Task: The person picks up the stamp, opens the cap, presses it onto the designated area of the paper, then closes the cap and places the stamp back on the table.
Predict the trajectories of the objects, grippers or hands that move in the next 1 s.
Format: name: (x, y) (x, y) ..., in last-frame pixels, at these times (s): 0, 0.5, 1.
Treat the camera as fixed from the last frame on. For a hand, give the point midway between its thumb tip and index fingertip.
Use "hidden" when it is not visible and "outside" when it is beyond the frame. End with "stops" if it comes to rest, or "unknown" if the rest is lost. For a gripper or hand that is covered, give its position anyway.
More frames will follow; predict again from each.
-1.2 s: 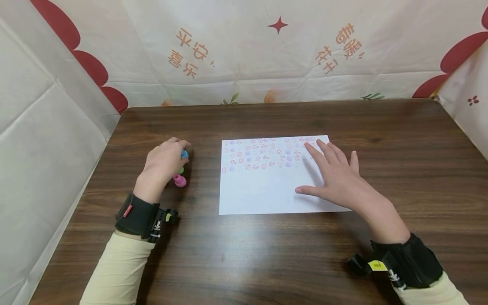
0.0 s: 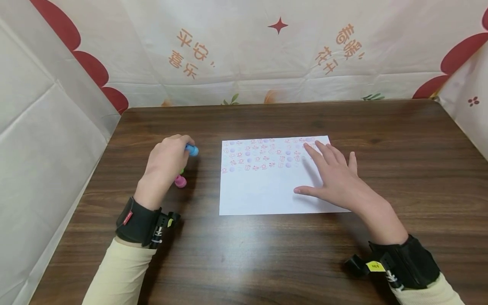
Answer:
blue stamp: (191, 150) (218, 152) (248, 159)
blue stamp cap: (195, 152) (222, 153) (255, 162)
left hand: (199, 149) (226, 152) (257, 162)
right hand: (307, 167) (301, 165) (297, 165)

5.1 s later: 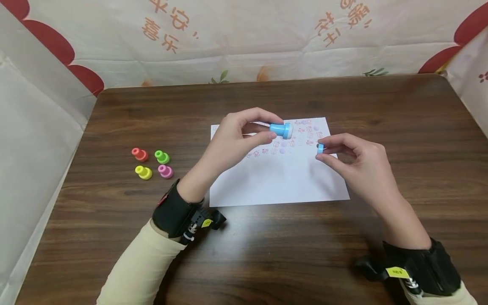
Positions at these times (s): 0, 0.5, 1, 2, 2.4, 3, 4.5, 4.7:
blue stamp: (281, 130) (296, 128) (304, 133) (306, 146) (304, 148) hidden (307, 147) (307, 147)
blue stamp cap: (319, 149) (326, 149) (330, 150) (335, 150) (336, 151) (335, 154) (337, 158) (337, 158)
left hand: (286, 129) (306, 128) (314, 132) (312, 140) (312, 142) (313, 140) stops
right hand: (326, 151) (332, 152) (336, 152) (341, 152) (343, 153) (342, 158) stops

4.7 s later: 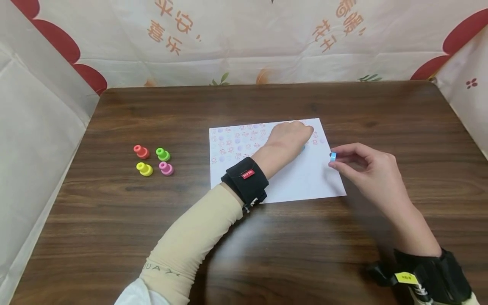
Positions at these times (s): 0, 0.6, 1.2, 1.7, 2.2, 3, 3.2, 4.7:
blue stamp: (304, 147) (298, 139) (275, 163) (269, 172) (271, 175) (267, 184) (267, 184) (377, 139)
blue stamp cap: (332, 157) (326, 155) (302, 167) (282, 173) (281, 176) (277, 186) (277, 184) (377, 146)
left hand: (311, 139) (306, 140) (283, 164) (278, 172) (281, 177) (277, 187) (277, 185) (210, 155)
right hand: (339, 160) (333, 158) (308, 170) (289, 176) (286, 180) (276, 188) (277, 186) (378, 136)

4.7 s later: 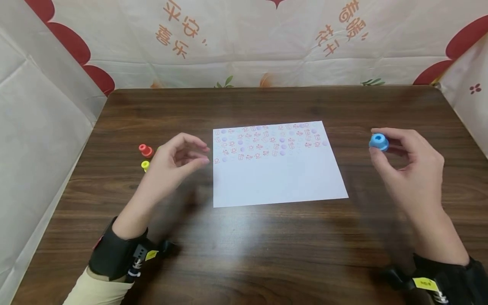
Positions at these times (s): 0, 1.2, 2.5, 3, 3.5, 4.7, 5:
blue stamp: (378, 141) (370, 161) (368, 168) stops
blue stamp cap: (379, 147) (363, 165) (362, 171) stops
left hand: (214, 154) (185, 154) (185, 156) (181, 157) (177, 159) (182, 171) (184, 171)
right hand: (380, 138) (376, 161) (374, 165) (374, 164) (374, 162) (368, 158) (362, 159)

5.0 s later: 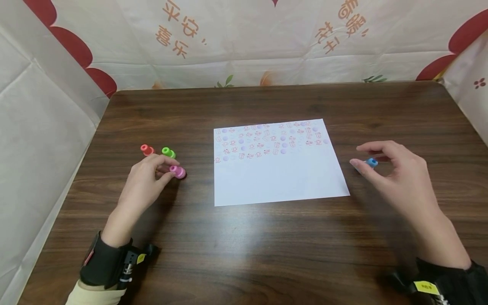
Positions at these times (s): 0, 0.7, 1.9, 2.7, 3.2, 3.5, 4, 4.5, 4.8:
pink stamp: (177, 171) (207, 160) (251, 171) (229, 160) (238, 158) (256, 152) (289, 142) (303, 144) (308, 146)
pink stamp cap: (181, 174) (215, 160) (261, 170) (289, 160) (299, 163) (305, 165) (317, 168) stops
left hand: (184, 170) (210, 162) (256, 172) (234, 161) (244, 158) (264, 151) (298, 140) (314, 140) (320, 142)
right hand: (363, 156) (329, 155) (265, 173) (295, 164) (305, 167) (312, 169) (323, 172) (327, 174) (327, 174)

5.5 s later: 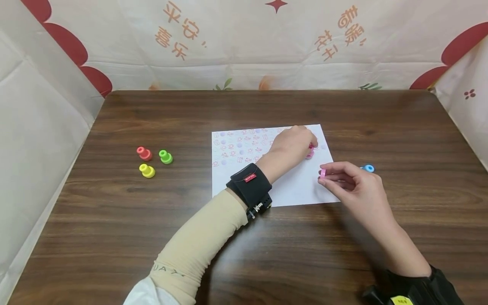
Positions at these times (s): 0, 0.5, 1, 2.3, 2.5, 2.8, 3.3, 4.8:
pink stamp: (310, 152) (313, 151) hidden hidden hidden hidden hidden (292, 158)
left hand: (320, 148) (317, 149) (318, 150) (320, 148) (320, 148) (319, 148) (318, 150) (303, 160)

